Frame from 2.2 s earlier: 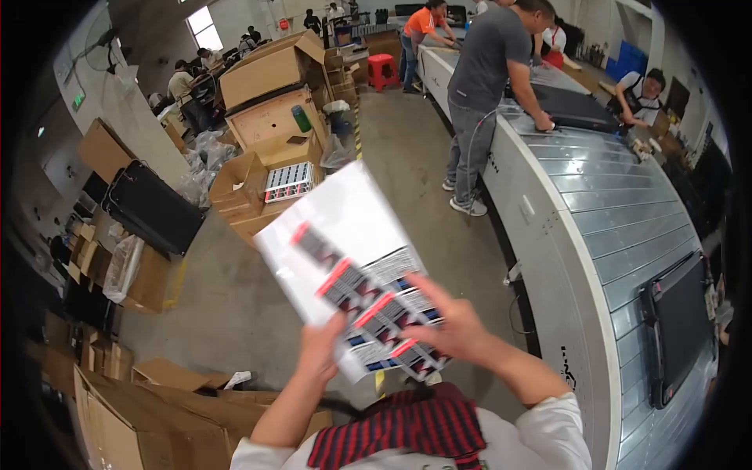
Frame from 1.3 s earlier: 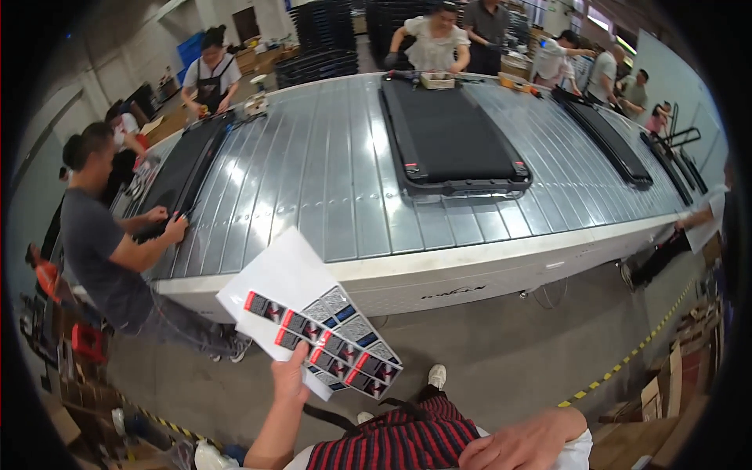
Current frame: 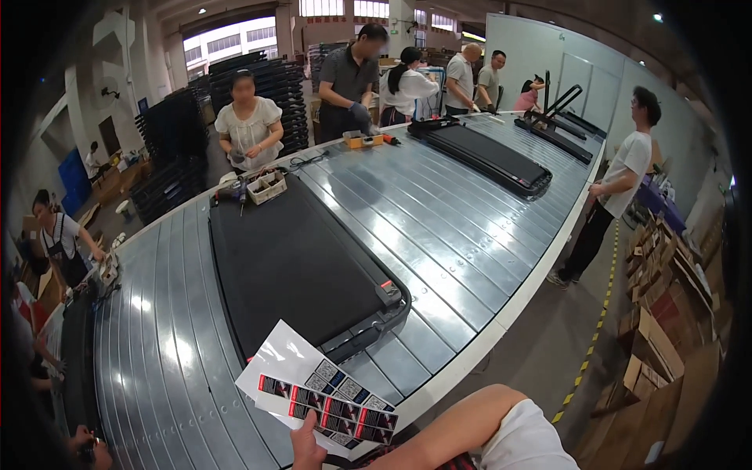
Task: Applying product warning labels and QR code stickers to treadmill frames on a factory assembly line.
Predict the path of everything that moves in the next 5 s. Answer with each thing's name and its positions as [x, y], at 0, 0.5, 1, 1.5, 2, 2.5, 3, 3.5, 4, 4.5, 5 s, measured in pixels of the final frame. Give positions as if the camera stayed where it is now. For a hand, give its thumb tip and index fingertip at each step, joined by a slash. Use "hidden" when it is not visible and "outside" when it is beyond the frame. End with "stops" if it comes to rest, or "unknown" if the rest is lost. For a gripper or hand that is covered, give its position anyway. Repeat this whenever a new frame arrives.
bunch of sticker sheets: [315, 394] [310, 397] [293, 398] [286, 403] [292, 409] stops
left hand: [313, 413]/[308, 403] [342, 391]/[333, 384] [326, 411]/[315, 409] [283, 407]/[281, 408] [324, 459]/[331, 451] outside outside outside outside unknown
right hand: outside outside [487, 389]/[476, 380] [387, 432]/[390, 418] [369, 443]/[370, 441] outside outside outside outside unknown

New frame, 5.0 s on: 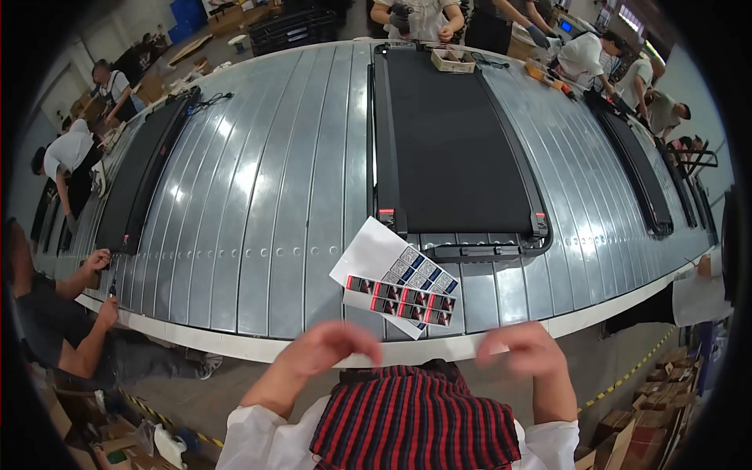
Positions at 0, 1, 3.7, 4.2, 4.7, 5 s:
bunch of sticker sheets: [394, 278] [407, 294] [557, 241] [557, 256] [512, 287] [506, 259]
red and black warning label: hidden hidden [668, 219] [676, 229] [645, 187] [604, 174]
left hand: [350, 360]/[367, 351] [439, 277]/[441, 273] [659, 217]/[652, 224] [659, 229]/[655, 225] [637, 203]/[631, 203] [601, 197]/[599, 196]
right hand: [522, 376]/[499, 358] [497, 273]/[495, 277] [673, 229]/[672, 224] [672, 231]/[674, 227] [647, 191]/[646, 192] [606, 176]/[606, 179]

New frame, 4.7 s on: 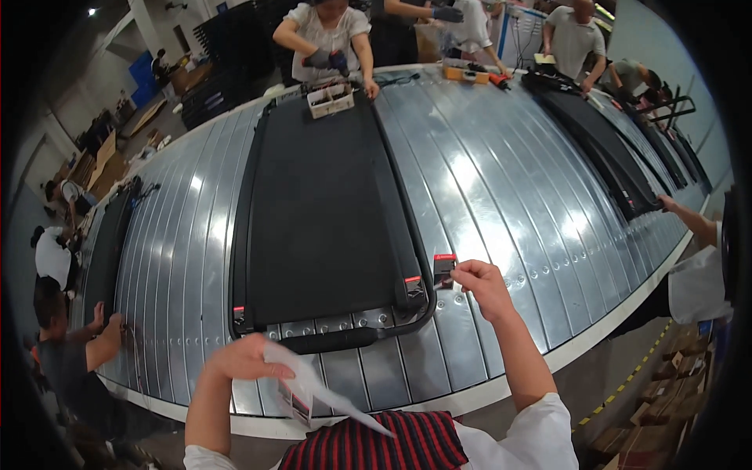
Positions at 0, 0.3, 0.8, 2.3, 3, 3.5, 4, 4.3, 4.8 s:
bunch of sticker sheets: [317, 394] [343, 314] [355, 284] [355, 283] [353, 282] [358, 283] [275, 272] [173, 339] [160, 379]
red and black warning label: [444, 269] [403, 249] [398, 248] [394, 248] [393, 247] [401, 247] [399, 260] stops
left hand: [295, 371]/[302, 363] [351, 310]/[351, 307] [377, 272]/[380, 269] [376, 269]/[379, 266] [377, 267]/[380, 264] [382, 269]/[386, 266] [249, 267]/[255, 262] [150, 331]/[157, 320] [152, 379]/[159, 374]
right hand: [452, 274]/[452, 276] [409, 244]/[411, 248] [401, 238]/[403, 242] [398, 241]/[399, 244] [395, 240]/[397, 243] [397, 241]/[418, 218] [348, 265]/[329, 257] [218, 361]/[220, 338] [160, 381]/[167, 384]

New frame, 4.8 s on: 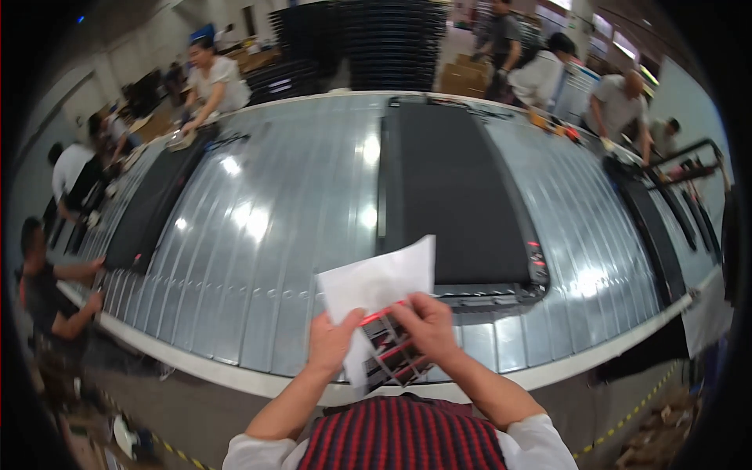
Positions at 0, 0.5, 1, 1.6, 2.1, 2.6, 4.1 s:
bunch of sticker sheets: [382, 308] [316, 306] [303, 265] [290, 281] [267, 288] [246, 318] [315, 298]
left hand: [361, 308]/[361, 304] [306, 293]/[318, 296] [287, 269]/[297, 268] [271, 284]/[283, 272] [258, 306]/[269, 289] [245, 323]/[256, 308] [319, 303]/[323, 299]
right hand: [397, 307]/[399, 314] [336, 268]/[338, 277] [315, 281]/[317, 278] [313, 300]/[316, 282] [294, 312]/[297, 293] [277, 326]/[274, 317] [357, 288]/[359, 285]

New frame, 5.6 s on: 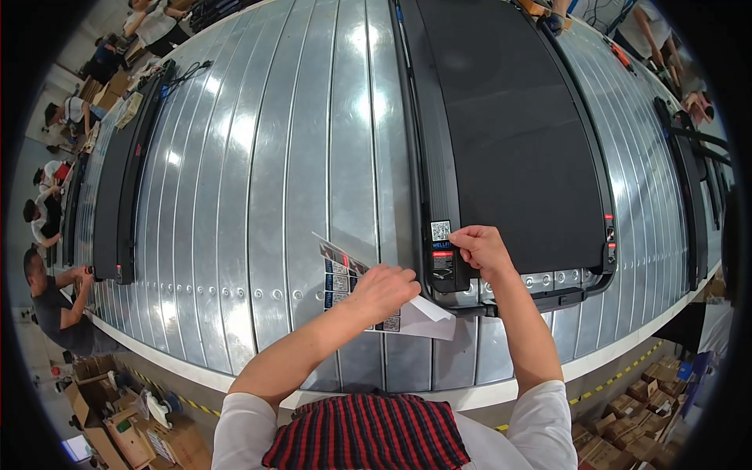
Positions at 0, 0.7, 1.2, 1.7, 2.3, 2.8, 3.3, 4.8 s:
bunch of sticker sheets: [382, 300] [380, 298] [385, 295] [386, 295] [384, 289] [383, 289] [383, 288] [117, 416]
left hand: [402, 294]/[404, 294] [404, 292]/[405, 290] [409, 288]/[410, 285] [409, 285]/[411, 282] [411, 279]/[411, 276] [414, 277]/[413, 275] [413, 276]/[416, 274] [117, 420]/[119, 413]
right hand: [452, 235]/[452, 239] [453, 236]/[452, 241] [452, 234]/[453, 239] [453, 233]/[454, 239] [452, 233]/[452, 238] [453, 233]/[454, 236] [451, 229]/[456, 233] [119, 417]/[112, 413]

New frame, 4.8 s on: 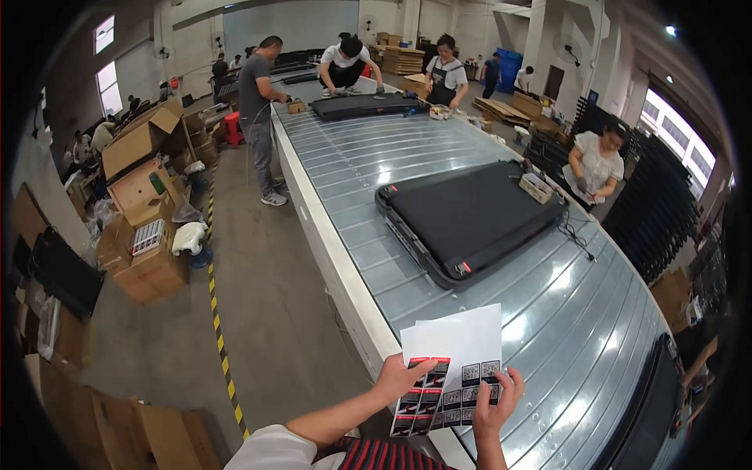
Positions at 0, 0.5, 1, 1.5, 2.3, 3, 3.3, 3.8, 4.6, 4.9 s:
bunch of sticker sheets: [449, 367] [422, 301] [441, 267] [418, 179] [417, 172] [395, 185] [387, 189] [376, 185] [413, 201] [458, 243]
red and black warning label: hidden hidden hidden hidden hidden hidden hidden hidden [430, 205] [454, 228]
left hand: [434, 364]/[432, 360] [416, 289]/[417, 293] [443, 259]/[442, 262] [413, 176]/[415, 183] [423, 180]/[424, 186] [402, 178]/[397, 195] [391, 189]/[387, 203] [386, 178]/[378, 195] [411, 193]/[411, 198] [453, 229]/[453, 236]
right hand: [487, 386]/[497, 377] [426, 316]/[427, 308] [457, 252]/[463, 249] [414, 189]/[418, 189] [419, 187]/[423, 185] [401, 194]/[404, 197] [385, 196]/[388, 201] [384, 188]/[384, 192] [439, 208]/[436, 210] [443, 228]/[448, 224]

